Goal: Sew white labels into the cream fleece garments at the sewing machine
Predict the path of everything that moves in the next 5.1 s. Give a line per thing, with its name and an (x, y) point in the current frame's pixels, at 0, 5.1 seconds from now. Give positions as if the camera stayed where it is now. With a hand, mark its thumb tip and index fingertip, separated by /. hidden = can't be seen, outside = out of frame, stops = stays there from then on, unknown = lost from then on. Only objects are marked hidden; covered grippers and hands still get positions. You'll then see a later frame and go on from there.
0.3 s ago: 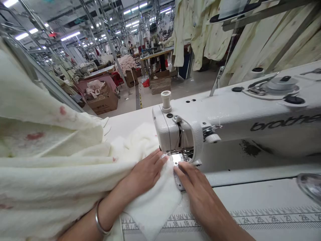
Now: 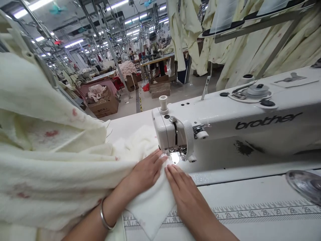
left hand: (160, 166)/(167, 156) (50, 93)/(54, 88)

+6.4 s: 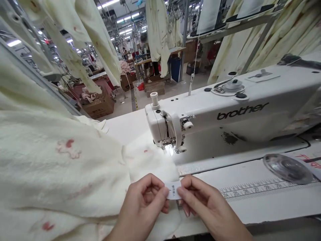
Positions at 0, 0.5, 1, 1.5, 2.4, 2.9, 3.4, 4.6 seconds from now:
cream fleece garment with pink print: (80, 174) (85, 168) (87, 167) (90, 170) (89, 171) (91, 171) (89, 164) (91, 159)
small white printed label: (173, 191) (164, 168) (172, 171) (172, 173) (173, 174) (174, 172) (166, 156) (167, 151)
left hand: (174, 187)/(167, 193) (158, 163)/(158, 166) (167, 167)/(166, 171) (167, 170)/(167, 174) (171, 201)/(173, 178) (170, 199)/(174, 179) (161, 177)/(165, 162) (162, 169)/(166, 159)
right hand: (179, 185)/(180, 198) (187, 202)/(176, 199) (182, 192)/(182, 190) (181, 195)/(177, 177) (181, 194)/(178, 176) (185, 185)/(178, 172) unknown

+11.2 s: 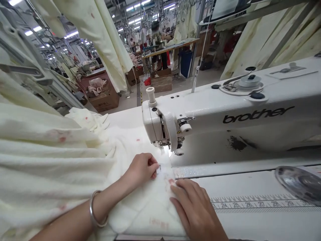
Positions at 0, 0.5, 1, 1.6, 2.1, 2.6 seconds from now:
cream fleece garment with pink print: (85, 167) (97, 165) (99, 164) (95, 165) (95, 163) (95, 156)
small white printed label: (161, 168) (165, 168) (166, 168) (167, 169) (168, 168) (163, 154)
left hand: (159, 164)/(157, 169) (163, 164)/(161, 168) (163, 164)/(162, 168) (158, 188)/(169, 173) (158, 186)/(168, 173) (155, 171)/(162, 161)
right hand: (177, 195)/(170, 189) (175, 185)/(169, 171) (176, 184)/(169, 172) (177, 183)/(170, 171) (179, 171)/(172, 164) (176, 159)/(166, 155)

